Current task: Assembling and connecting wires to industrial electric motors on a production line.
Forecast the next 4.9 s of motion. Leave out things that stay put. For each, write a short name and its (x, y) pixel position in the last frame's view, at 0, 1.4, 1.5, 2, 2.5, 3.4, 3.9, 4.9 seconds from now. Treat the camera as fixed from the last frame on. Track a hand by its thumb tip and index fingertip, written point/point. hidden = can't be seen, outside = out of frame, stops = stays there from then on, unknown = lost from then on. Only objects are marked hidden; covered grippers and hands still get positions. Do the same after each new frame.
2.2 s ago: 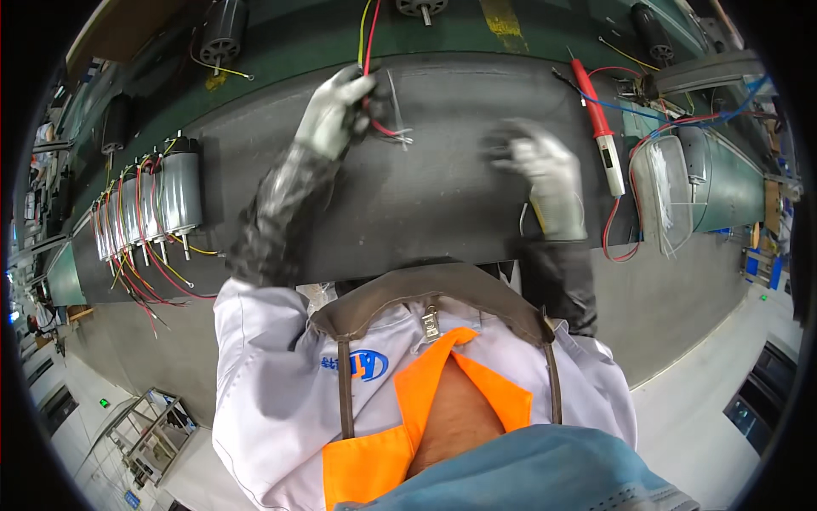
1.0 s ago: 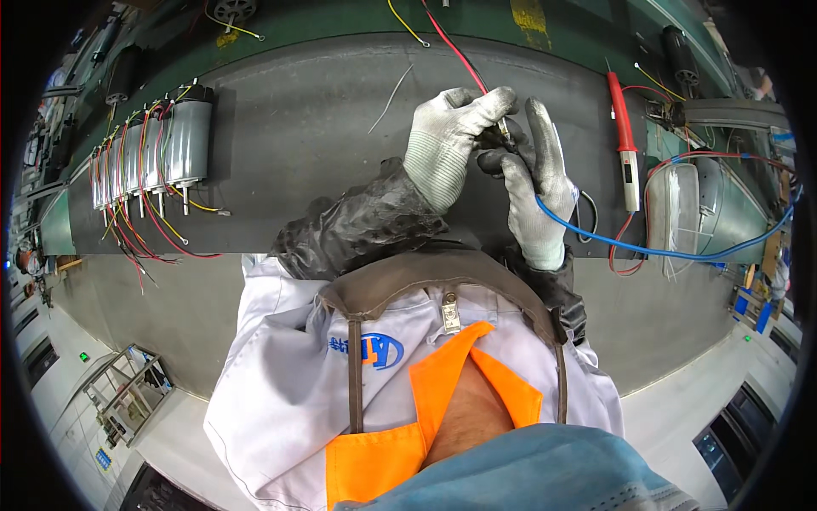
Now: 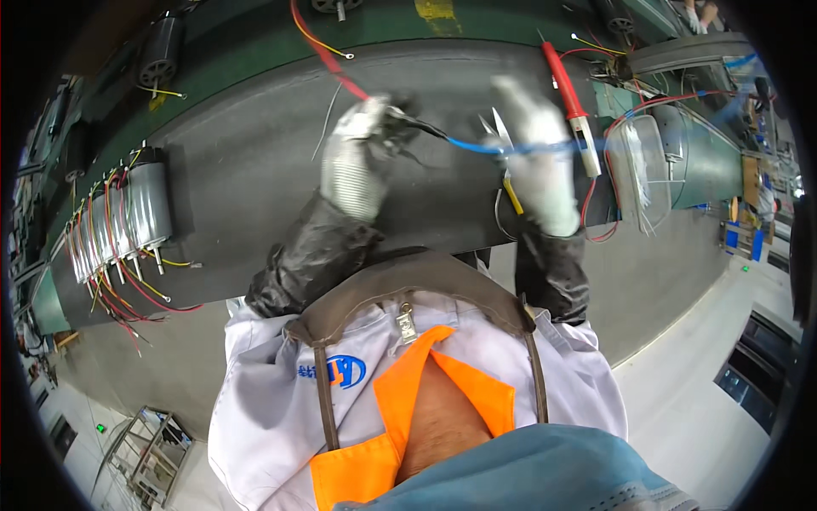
grey motor with wires: (617, 17) (617, 17) (617, 17) (617, 17) (619, 23) (331, 202) (317, 184) (359, 201)
blue test lead with black clip: (470, 147) (458, 177) (490, 167) hidden hidden (598, 86) stops
red and black motor leads: (364, 97) (312, 85) (249, 78) (194, 138) stops
left hand: (374, 99)/(400, 99) (311, 90)/(307, 94) (264, 91)/(251, 92) (347, 142)/(348, 132) (340, 154)/(352, 139) (315, 133)/(309, 98) (269, 154)/(305, 174) (327, 148)/(316, 155)
right hand: (510, 131)/(525, 84) (488, 170)/(464, 137) (507, 159)/(484, 139) (541, 7)/outside (595, 15)/(589, 12) (393, 186)/(349, 136) (336, 247)/(333, 225) (676, 182)/(678, 186)

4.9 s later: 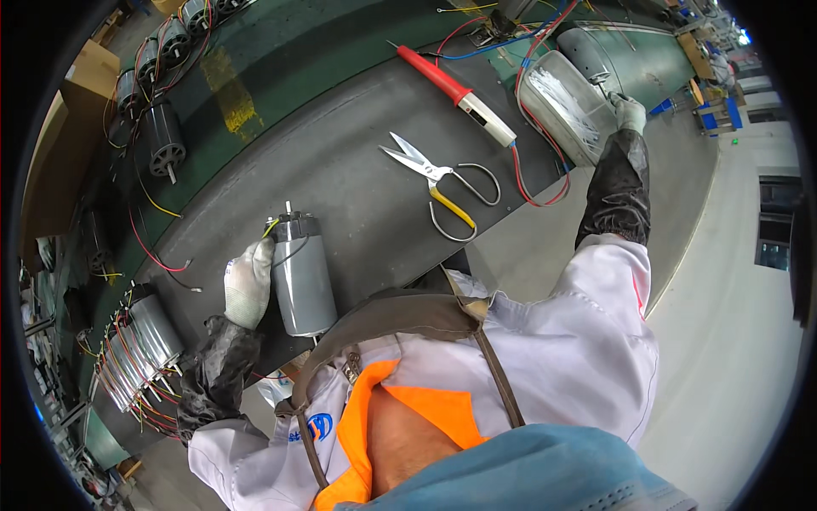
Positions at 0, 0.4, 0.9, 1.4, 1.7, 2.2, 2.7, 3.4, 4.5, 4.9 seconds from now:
grey motor with wires: (303, 275) (300, 284) (281, 299) (289, 291) (295, 288) (309, 286) (312, 278) (321, 272) (316, 291) (316, 291)
scissors with yellow handle: (435, 174) (435, 174) (435, 174) (435, 174) (435, 174) (435, 174) (435, 174) (435, 174) (367, 228) (377, 218)
white cable tie: hidden (467, 133) (279, 265) (282, 214) (293, 211) (308, 208) (337, 184) hidden (304, 191) hidden
left hand: (265, 240)/(265, 247) (263, 249)/(268, 279) (247, 251)/(268, 279) (274, 233)/(278, 229) (285, 231)/(288, 224) (304, 227)/(302, 208) (314, 235)/(306, 226) (336, 258)/(327, 244) (274, 164)/(304, 166) (250, 233)/(268, 202)
right hand: (614, 94)/(619, 97) (512, 92)/(497, 79) (306, 264)/(282, 263) (299, 213)/(282, 198) (304, 202)/(290, 174) (318, 202)/(307, 197) (346, 149)/(341, 154) (274, 180)/(270, 195) (394, 251)/(383, 201) (412, 240)/(396, 193)

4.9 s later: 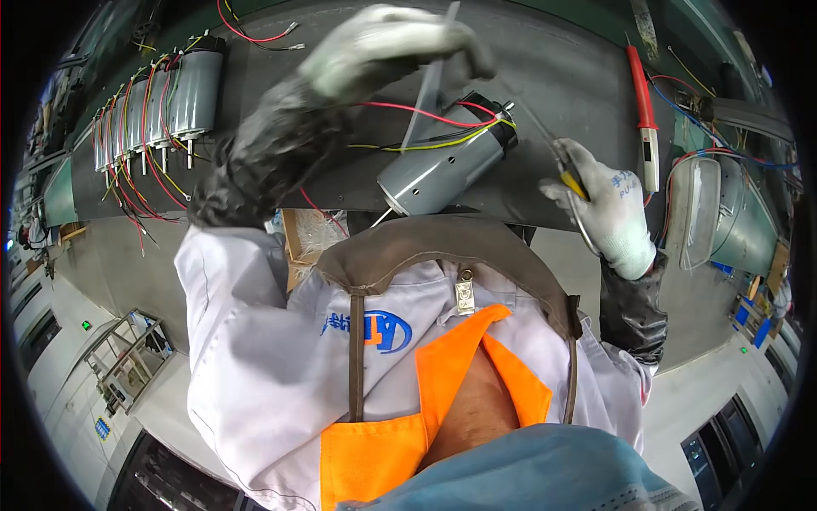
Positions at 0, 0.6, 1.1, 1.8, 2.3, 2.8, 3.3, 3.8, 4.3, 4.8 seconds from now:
grey motor with wires: (447, 160) (502, 8) outside stops
blue test lead with black clip: (678, 109) (678, 109) (689, 121) (597, 182) (587, 177) (552, 100) (560, 105) (546, 107) (664, 84) (664, 84)
red and white test probe: (646, 118) (646, 118) (646, 118) (646, 118) (646, 118) (647, 115) (552, 14) (648, 123) stops
scissors with yellow handle: (559, 153) (599, 154) stops
left hand: (456, 55)/(478, 48) (483, 19)/outside (425, 64)/(437, 64) (523, 56)/(540, 69) (523, 64)/(539, 76) (457, 35)/(484, 37) (457, 35)/(481, 35) (452, 37)/(479, 47) (144, 21)/(112, 31) (251, 96)/(209, 83)
right hand: (550, 193)/(565, 145) (515, 48)/(510, 38) (702, 134)/(697, 120) (548, 126)/(558, 75) (535, 114)/(557, 62) (641, 149)/(660, 129) (580, 37)/(573, 20) (638, 150)/(654, 124) (609, 141)/(592, 121) (575, 61)/(561, 37)

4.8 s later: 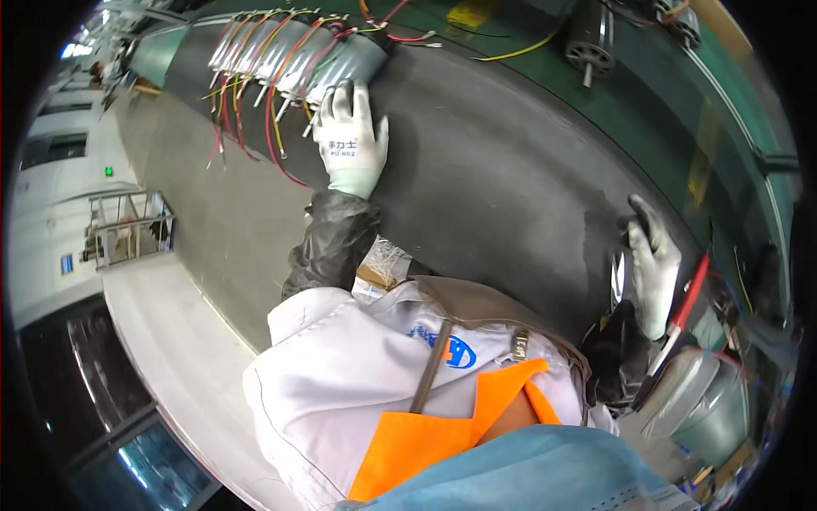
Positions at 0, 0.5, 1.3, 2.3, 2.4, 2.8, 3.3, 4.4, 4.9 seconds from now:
grey motor with wires: hidden hidden (708, 360) (730, 214) (730, 214) (733, 192) (736, 204) (490, 203) (451, 172)
left hand: (382, 116)/(354, 84) (362, 107)/(345, 82) (559, 215)/(587, 202) (562, 217)/(584, 206) (560, 217)/(583, 204) (573, 220)/(588, 209) (577, 236)/(593, 223) (500, 165)/(513, 145) (474, 144)/(466, 161)
right hand: (634, 227)/(635, 202) (666, 341)/(667, 328) (708, 359)/(719, 357) (751, 280)/(755, 260) (749, 334)/(749, 323) (728, 223)/(736, 209) (730, 174)/(735, 164) (547, 199)/(547, 159) (372, 283)/(364, 244)

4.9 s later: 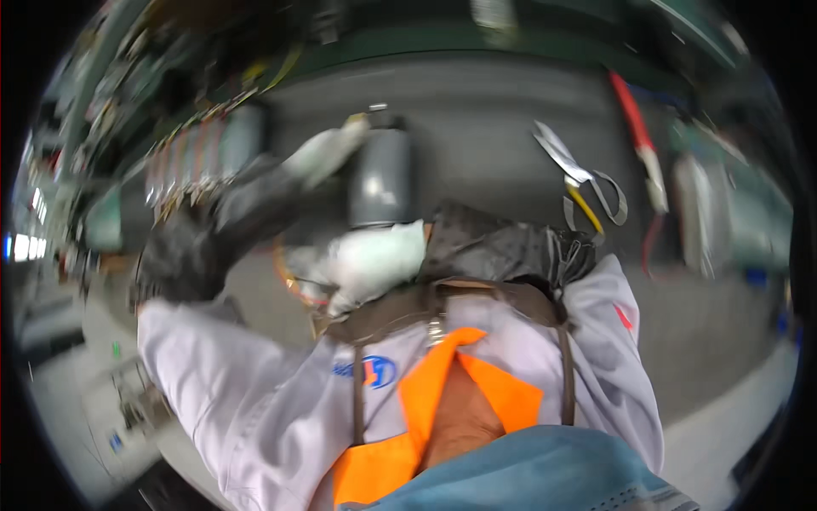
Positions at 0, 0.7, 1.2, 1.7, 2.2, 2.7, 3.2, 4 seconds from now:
grey motor with wires: (382, 176) (416, 184) (413, 193) (412, 195) (401, 200) (430, 203) (435, 205) (451, 193)
white cable tie: hidden hidden hidden (432, 173) (378, 153) (455, 107) (458, 123) (483, 129)
left hand: (364, 124)/(375, 149) (393, 132)/(387, 145) (403, 150)/(386, 154) (395, 145)/(370, 174) (375, 128)/(383, 148) (430, 131)/(431, 129) (446, 129)/(448, 124) (444, 138)/(439, 121)
right hand: (336, 301)/(314, 270) (699, 176)/(700, 170) (710, 180)/(715, 177) (472, 130)/(459, 123) (416, 155)/(399, 138) (456, 106)/(452, 83) (466, 116)/(455, 97) (500, 110)/(499, 111)

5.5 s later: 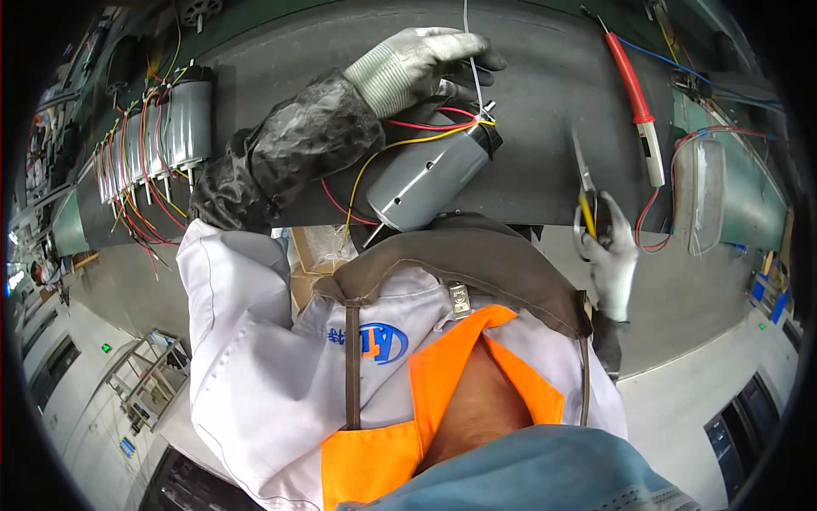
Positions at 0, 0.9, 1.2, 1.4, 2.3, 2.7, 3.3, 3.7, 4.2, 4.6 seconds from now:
grey motor with wires: (431, 172) (431, 172) (440, 149) outside outside stops
blue test lead with black clip: (654, 56) (654, 56) (654, 56) (654, 56) (559, 122) (558, 113) (537, 102) (496, 65) (490, 51) (515, 70)
red and white test probe: (640, 109) (640, 109) (640, 109) (640, 109) (640, 109) (640, 109) (640, 109) (634, 108) outside (641, 80)
scissors with yellow handle: (588, 189) (578, 130) (587, 127) stops
left hand: (480, 45)/(494, 67) (328, 167)/(400, 115) (429, 157)/(420, 103) outside (445, 32)/(462, 55) (442, 25)/(460, 41) (449, 43)/(474, 51) (385, 33)/(413, 34) (394, 36)/(423, 30) (395, 37)/(423, 37)
right hand: (589, 230)/(607, 196) (568, 165)/(582, 123) (476, 131)/(479, 135) (444, 5)/outside (495, 119)/(487, 110) (500, 85)/(492, 32) (478, 83)/(482, 30) (633, 146)/(650, 113) (526, 17)/outside (641, 124)/(657, 96)

